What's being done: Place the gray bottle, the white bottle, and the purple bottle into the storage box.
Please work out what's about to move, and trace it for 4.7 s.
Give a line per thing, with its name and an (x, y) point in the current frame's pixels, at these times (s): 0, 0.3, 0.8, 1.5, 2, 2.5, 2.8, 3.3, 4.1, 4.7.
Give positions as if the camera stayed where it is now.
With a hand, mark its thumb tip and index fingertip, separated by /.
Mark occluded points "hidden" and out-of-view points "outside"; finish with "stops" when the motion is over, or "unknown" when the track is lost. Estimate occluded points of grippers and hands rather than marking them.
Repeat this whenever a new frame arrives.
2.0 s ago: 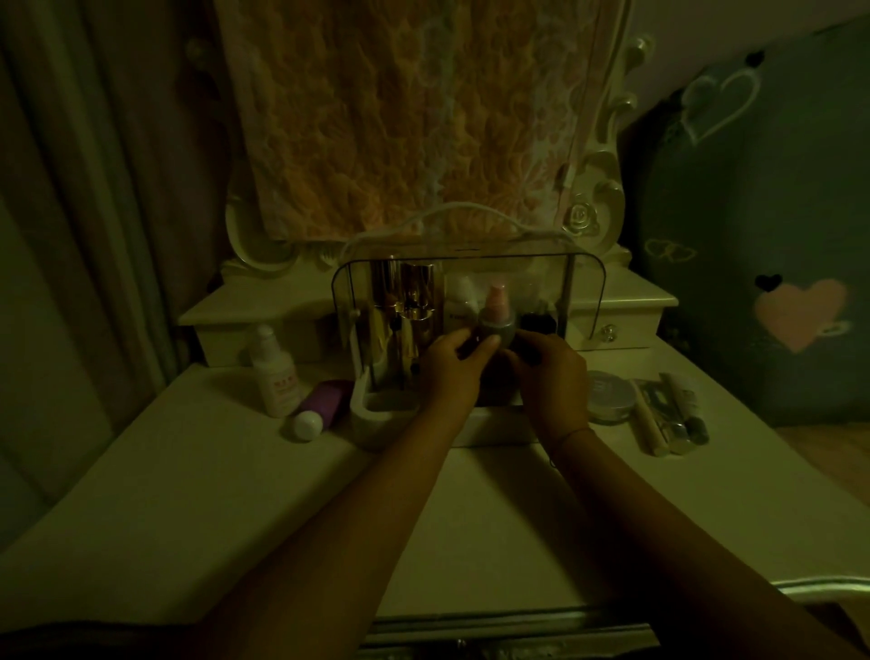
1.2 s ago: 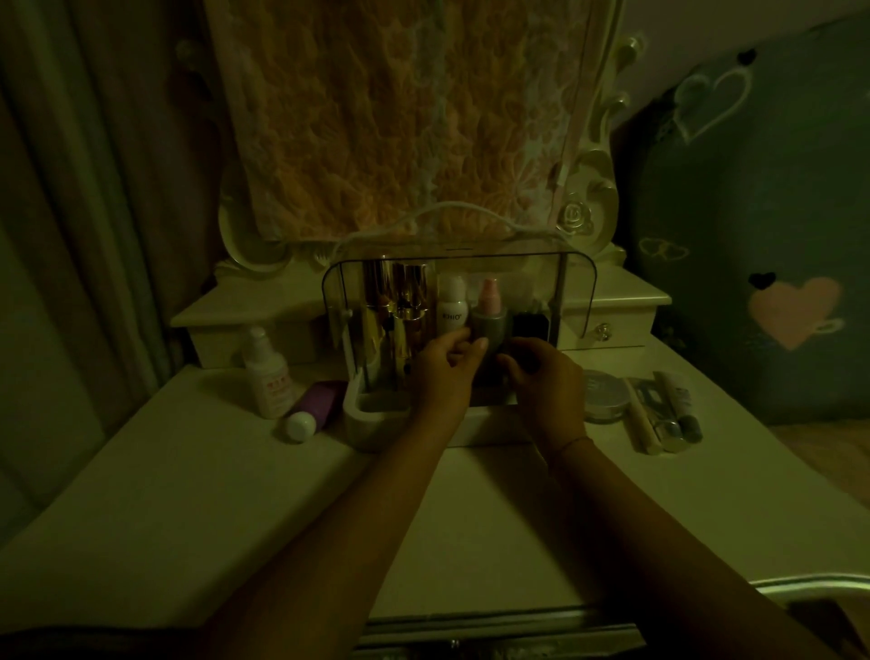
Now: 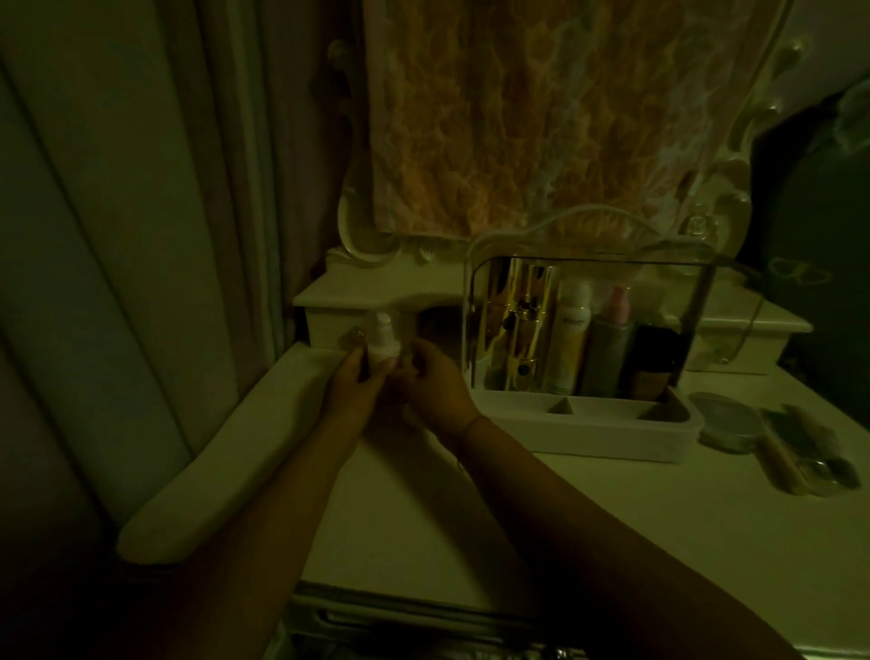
white pump bottle: (385, 357) (381, 361) (444, 371) (496, 357) (493, 373) stops
purple squeeze bottle with white cap: (437, 398) (437, 398) (437, 398) (437, 398) (437, 398) (437, 398) (431, 398) (412, 409) (583, 349) (541, 371)
left hand: (392, 361)/(386, 343) (387, 361)/(386, 349) (448, 367)/(439, 346) (491, 354)/(476, 333) (489, 377)/(472, 355) (437, 385)/(414, 366) (439, 401)/(412, 383) (409, 420)/(390, 400) (541, 390)/(525, 355) (492, 391)/(480, 376)
right hand: (393, 365)/(401, 355) (394, 365)/(391, 337) (448, 381)/(452, 321) (503, 369)/(510, 318) (494, 389)/(500, 358) (518, 389)/(532, 356) (529, 392)/(541, 365) (505, 419)/(512, 398) (572, 371)/(565, 339) (543, 394)/(541, 372)

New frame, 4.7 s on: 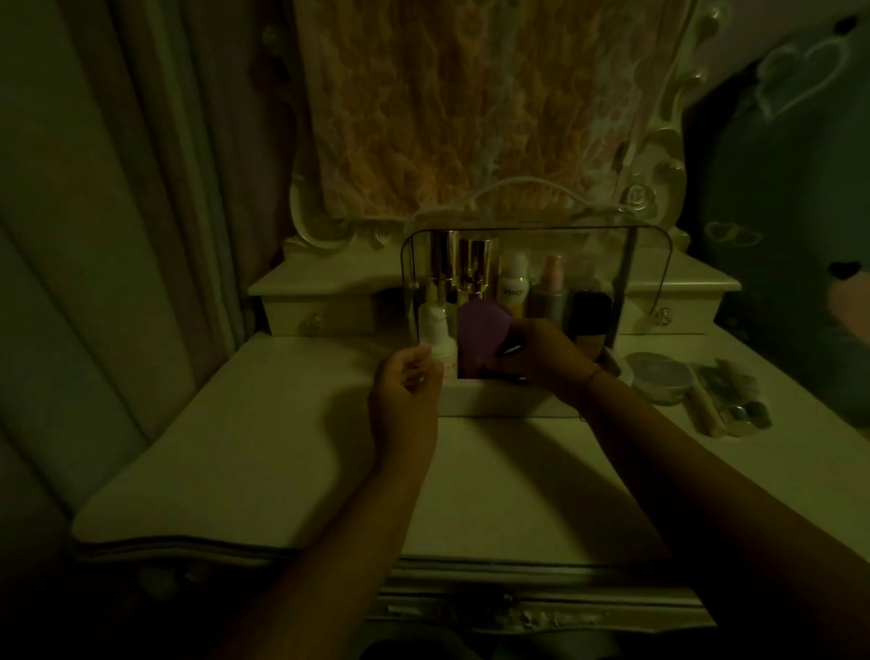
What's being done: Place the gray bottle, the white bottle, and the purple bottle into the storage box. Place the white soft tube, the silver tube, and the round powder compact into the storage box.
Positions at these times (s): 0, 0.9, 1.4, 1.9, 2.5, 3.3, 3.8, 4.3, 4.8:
white soft tube with dark cap: (744, 389) (744, 389) (744, 389) (749, 381) (764, 360) (601, 338) (546, 314) (531, 288) (509, 305)
left hand: (434, 360)/(424, 347) (437, 364)/(422, 351) (447, 365)/(436, 351) (634, 387)/(619, 366) (644, 404)/(631, 390) (572, 395)/(570, 376) (526, 376)/(517, 364) (522, 370)/(517, 359) (523, 369)/(516, 356)
right hand: (487, 361)/(486, 341) (495, 362)/(493, 341) (574, 361)/(577, 334) (743, 382)/(760, 408) (761, 380)/(772, 382) (577, 366)/(568, 363) (540, 335)/(535, 324) (525, 308)/(524, 299) (516, 327)/(511, 322)

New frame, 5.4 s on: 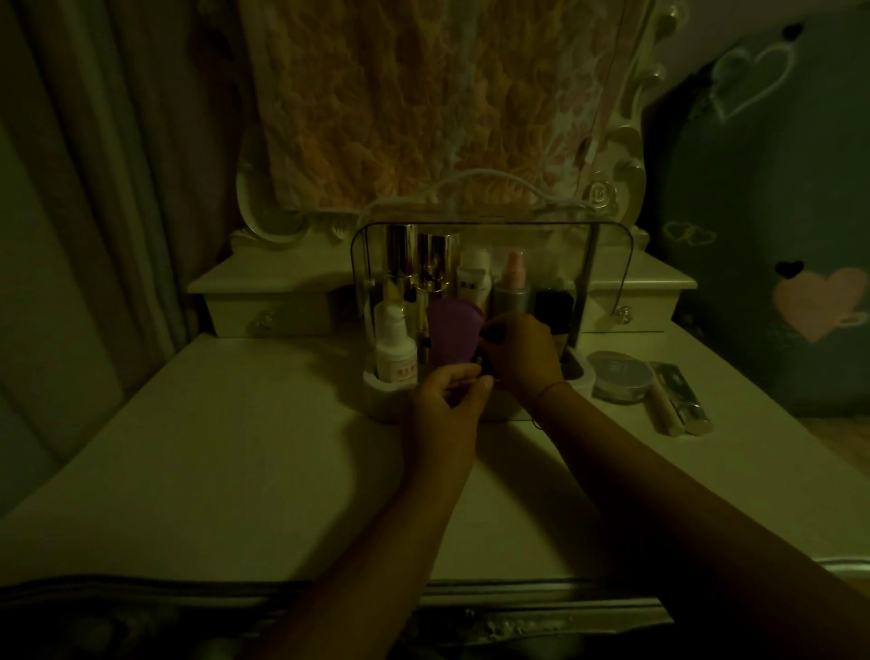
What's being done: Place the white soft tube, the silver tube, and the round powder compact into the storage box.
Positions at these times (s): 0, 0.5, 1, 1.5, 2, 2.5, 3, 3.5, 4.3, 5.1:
white soft tube with dark cap: (469, 302) (458, 297) (454, 282) stops
shiny silver tube: (684, 399) (684, 399) (684, 399) (684, 399) (690, 393) (723, 364) (626, 330) (514, 307) (499, 329) (502, 327)
left hand: (487, 373)/(479, 359) (486, 372)/(478, 359) (487, 373)/(481, 363) (554, 399)/(546, 389) (690, 420)/(682, 402) (661, 415)/(647, 396) (569, 407)/(561, 395) (508, 403)/(502, 391) (507, 401)/(501, 389) (518, 406)/(513, 395)
right hand: (479, 335)/(479, 329) (484, 340)/(483, 334) (497, 341)/(497, 330) (678, 372)/(691, 360) (674, 398)/(703, 411) (710, 371)/(715, 385) (618, 348)/(611, 350) (511, 316)/(514, 327) (499, 345)/(502, 343) (655, 393)/(671, 388)

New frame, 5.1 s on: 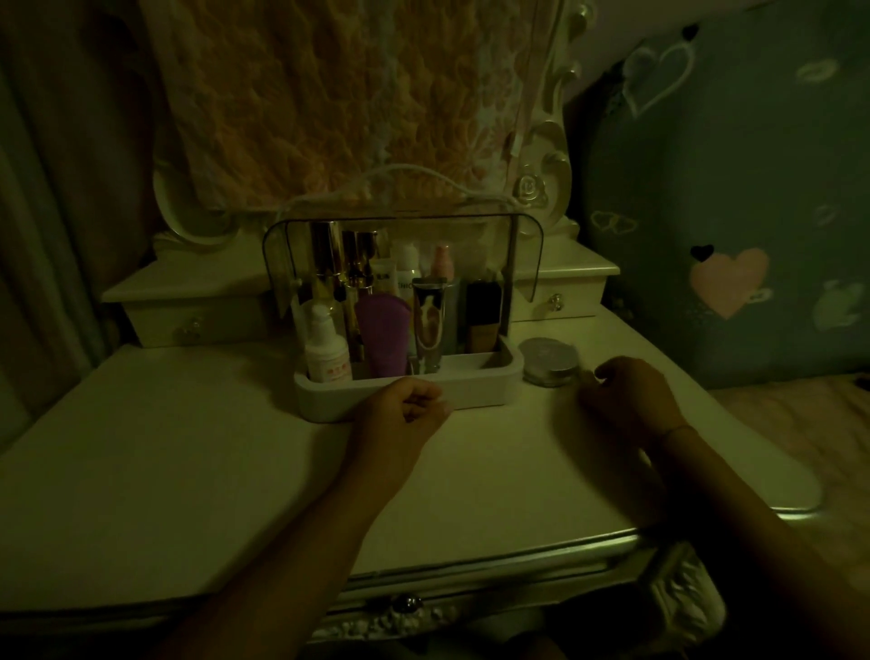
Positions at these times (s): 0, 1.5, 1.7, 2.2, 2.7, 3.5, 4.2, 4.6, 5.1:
slim beige tube: (586, 380) (431, 328) (433, 327) (429, 328) stops
round powder compact: (549, 362) (549, 362) (549, 362) (549, 362) (549, 362) (549, 362) (543, 405) (473, 398) (479, 380)
left hand: (448, 397)/(443, 386) (438, 388)/(431, 375) (437, 387)/(431, 373) (433, 389)/(429, 374) (434, 389)/(430, 375) (445, 392)/(439, 379) (444, 392)/(438, 379) (457, 396)/(451, 365) (449, 387)/(442, 353)
right hand: (582, 375)/(597, 368) (437, 354)/(442, 351) (430, 354)/(437, 351) (427, 357)/(434, 353) (428, 354)/(435, 353) (542, 363)/(561, 328) (529, 423)/(536, 359) (458, 435)/(469, 354) (500, 357)/(492, 346)

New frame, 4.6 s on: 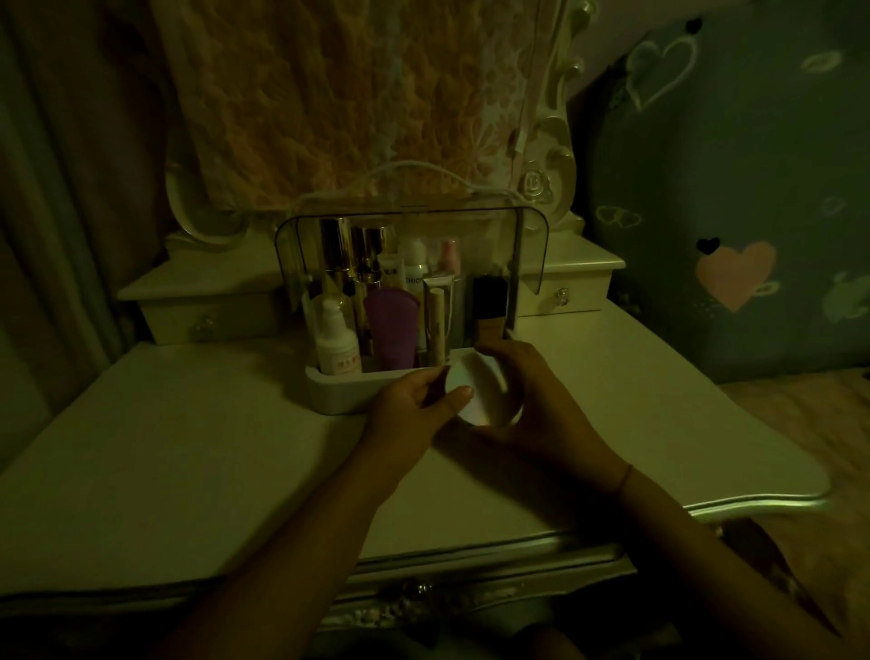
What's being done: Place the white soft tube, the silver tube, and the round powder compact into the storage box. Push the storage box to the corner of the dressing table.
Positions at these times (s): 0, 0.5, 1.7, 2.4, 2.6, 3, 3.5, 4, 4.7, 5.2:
round powder compact: (481, 389) (487, 372) (482, 347) stops
left hand: (466, 387)/(459, 358) (457, 379)/(450, 346) (446, 386)/(435, 359) (447, 387)/(436, 359) (447, 387)/(436, 359) (447, 388)/(436, 359) (447, 386)/(436, 359) (298, 281)/(263, 246) (280, 247)/(294, 252) (306, 326)/(296, 303)
right hand: (467, 425)/(477, 346) (507, 349)/(499, 338) (499, 334)/(500, 317) (504, 327)/(501, 327) (509, 327)/(501, 332) (511, 327)/(505, 327) (516, 318)/(510, 320) (527, 276)/(536, 250) (537, 224)/(514, 225) (520, 312)/(513, 277)

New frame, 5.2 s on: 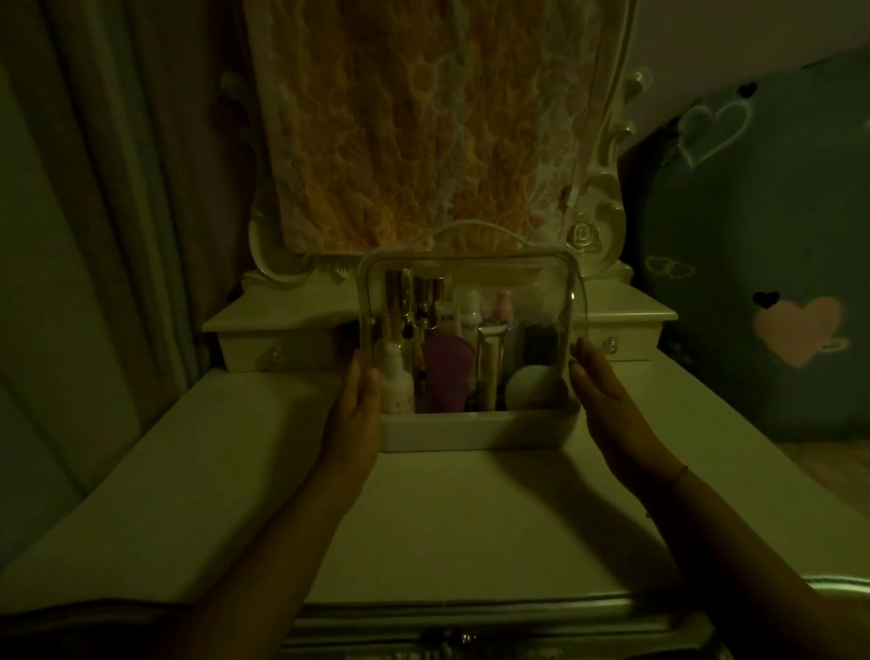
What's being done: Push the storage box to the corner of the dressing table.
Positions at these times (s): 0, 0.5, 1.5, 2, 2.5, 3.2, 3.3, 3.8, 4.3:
gray bottle with pink cap: (507, 335) (507, 335) (507, 335) (496, 336) (458, 338) (385, 339) (374, 338) (331, 340) (309, 344)
white pump bottle: (394, 382) (394, 382) (394, 382) (380, 384) (337, 387) (258, 390) (245, 391) (191, 396) (166, 397)
purple squeeze bottle with white cap: (447, 372) (447, 372) (447, 372) (436, 373) (392, 374) (309, 376) (296, 375) (243, 380) (218, 384)
white soft tube with dark cap: (446, 318) (446, 318) (446, 318) (434, 319) (395, 321) (319, 322) (306, 320) (261, 324) (240, 327)
shiny silver tube: (491, 365) (491, 365) (491, 365) (478, 366) (435, 369) (356, 369) (343, 367) (292, 371) (267, 375)
slim beige tube: (491, 374) (491, 374) (491, 374) (478, 376) (434, 377) (354, 377) (341, 376) (288, 381) (264, 385)
round powder compact: (536, 393) (536, 393) (536, 393) (522, 394) (480, 395) (403, 394) (390, 394) (340, 398) (316, 402)
white storage box with clear lid: (470, 351) (471, 351) (471, 351) (459, 351) (419, 352) (343, 351) (331, 351) (282, 353) (261, 356)
left hand: (371, 367)/(360, 344) (377, 385)/(363, 359) (380, 389)/(362, 363) (368, 391)/(353, 365) (326, 394)/(318, 367) (244, 396)/(238, 365) (230, 396)/(227, 367) (175, 400)/(172, 371) (148, 401)/(150, 375)
right hand: (572, 365)/(566, 329) (561, 385)/(568, 344) (555, 399)/(569, 361) (542, 398)/(558, 359) (499, 397)/(506, 361) (425, 395)/(436, 352) (412, 395)/(424, 352) (361, 401)/(372, 356) (331, 411)/(347, 360)

